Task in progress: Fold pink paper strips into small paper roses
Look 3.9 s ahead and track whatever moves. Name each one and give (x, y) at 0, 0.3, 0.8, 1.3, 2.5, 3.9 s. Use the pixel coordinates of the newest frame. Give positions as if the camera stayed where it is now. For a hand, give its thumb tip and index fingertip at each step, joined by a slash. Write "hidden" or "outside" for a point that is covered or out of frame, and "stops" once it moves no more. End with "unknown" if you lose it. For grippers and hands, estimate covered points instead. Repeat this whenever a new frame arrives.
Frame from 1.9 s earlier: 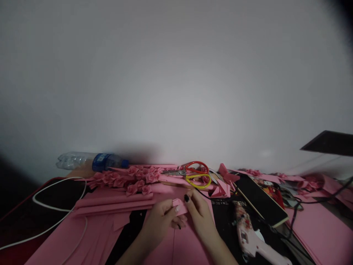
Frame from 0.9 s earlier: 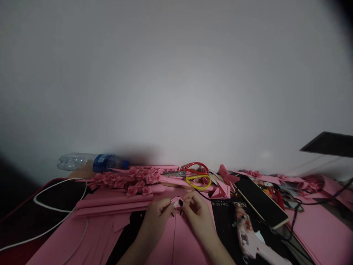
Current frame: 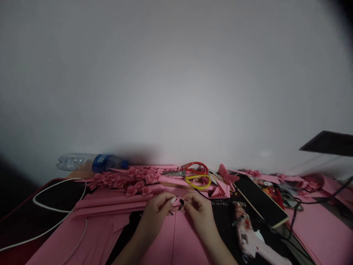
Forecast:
left hand: (175, 199)/(178, 201) (180, 203)/(177, 203) (177, 202)/(174, 204) (175, 203)/(177, 201) (174, 202)/(175, 208) (173, 210)/(175, 211)
right hand: (182, 199)/(181, 202) (181, 202)/(181, 206) (179, 203)/(179, 205) (181, 202)/(179, 208) (182, 204)/(181, 206) (182, 205)/(180, 218)

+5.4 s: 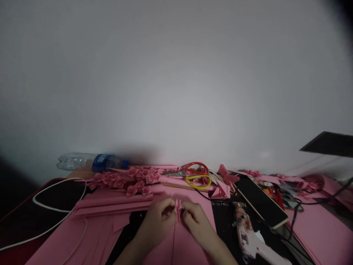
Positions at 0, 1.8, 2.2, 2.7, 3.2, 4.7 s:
left hand: (174, 213)/(175, 218) (173, 215)/(175, 222) (173, 216)/(173, 223) (177, 212)/(178, 219) (179, 212)/(181, 218) (179, 205)/(177, 209)
right hand: (185, 213)/(181, 224) (181, 215)/(184, 221) (182, 215)/(182, 223) (182, 215)/(184, 221) (185, 214)/(180, 217) (177, 206)/(176, 219)

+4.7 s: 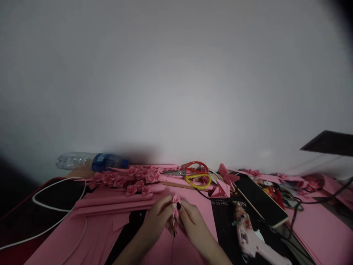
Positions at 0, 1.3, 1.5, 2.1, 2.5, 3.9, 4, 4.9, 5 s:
small folded pink paper piece: (176, 206) (179, 211) (180, 211) (180, 216) (179, 210) (179, 212) (179, 212) (179, 209) (179, 209)
left hand: (178, 204)/(176, 208) (183, 211)/(182, 218) (184, 212)/(182, 219) (183, 206)/(179, 217) (182, 204)/(179, 214) (180, 204)/(175, 218) (180, 204)/(177, 217) unknown
right hand: (176, 205)/(175, 218) (179, 202)/(179, 215) (180, 201)/(179, 216) (179, 202)/(176, 221) (181, 201)/(180, 200) (180, 203)/(183, 222) (181, 202)/(183, 221) (183, 201)/(189, 217) (182, 201)/(188, 218)

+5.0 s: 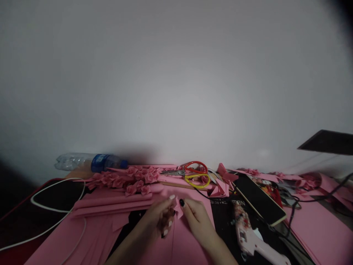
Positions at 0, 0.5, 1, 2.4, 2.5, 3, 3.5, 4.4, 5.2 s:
small folded pink paper piece: (178, 208) (177, 207) (178, 201) (175, 201) (175, 201) (177, 200) (176, 203) (178, 203) (178, 205)
left hand: (177, 195)/(173, 212) (178, 200)/(173, 213) (174, 204)/(172, 216) (172, 202)/(178, 199) (172, 202)/(178, 200) (178, 204)/(180, 203) (178, 203)/(176, 203) (182, 206)/(177, 202) (181, 210)/(178, 204)
right hand: (181, 201)/(188, 217) (181, 202)/(180, 216) (183, 199)/(184, 212) (182, 202)/(178, 205) (181, 202)/(179, 208) (180, 200)/(182, 210) (179, 204)/(181, 213) (182, 196)/(185, 204) (182, 197)/(188, 205)

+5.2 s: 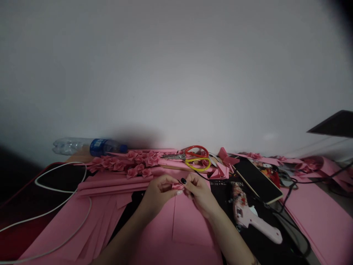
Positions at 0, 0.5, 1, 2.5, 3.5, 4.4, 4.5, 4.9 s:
small folded pink paper piece: (178, 187) (178, 189) (178, 190) (180, 189) (180, 194) (180, 189) (179, 191) (180, 185)
left hand: (181, 191)/(179, 185) (181, 193)/(180, 189) (180, 194)/(181, 191) (183, 193)/(178, 190) (180, 195)/(182, 198) (181, 192)/(182, 190) (181, 194)/(182, 192) (181, 186)/(178, 185)
right hand: (183, 180)/(189, 187) (183, 182)/(190, 188) (184, 186)/(191, 191) (182, 182)/(188, 188) (183, 188)/(192, 190) (184, 181)/(192, 187) (184, 183)/(192, 188) (184, 177)/(186, 181)

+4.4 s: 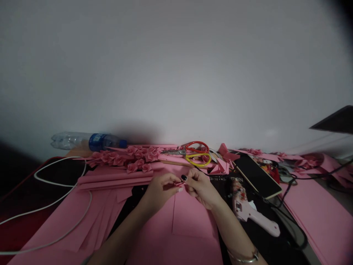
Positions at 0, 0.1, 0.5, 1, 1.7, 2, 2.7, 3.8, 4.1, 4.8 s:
small folded pink paper piece: (180, 184) (179, 186) (180, 180) (176, 177) (175, 179) (174, 178) (178, 177) (178, 183) (179, 185) (181, 189)
left hand: (182, 187)/(182, 185) (181, 189)/(182, 187) (181, 181)/(178, 180) (178, 180)/(175, 178) (176, 181)/(176, 178) (177, 179)/(176, 177) (178, 178)/(174, 173) (181, 187)/(180, 182) (182, 189)/(180, 187) (183, 192)/(181, 190)
right hand: (185, 176)/(192, 182) (184, 178)/(192, 183) (184, 172)/(186, 176) (183, 176)/(176, 171) (182, 179)/(175, 181) (183, 178)/(177, 181) (185, 174)/(179, 171) (181, 177)/(183, 183) (181, 177)/(184, 183) (180, 178)/(187, 185)

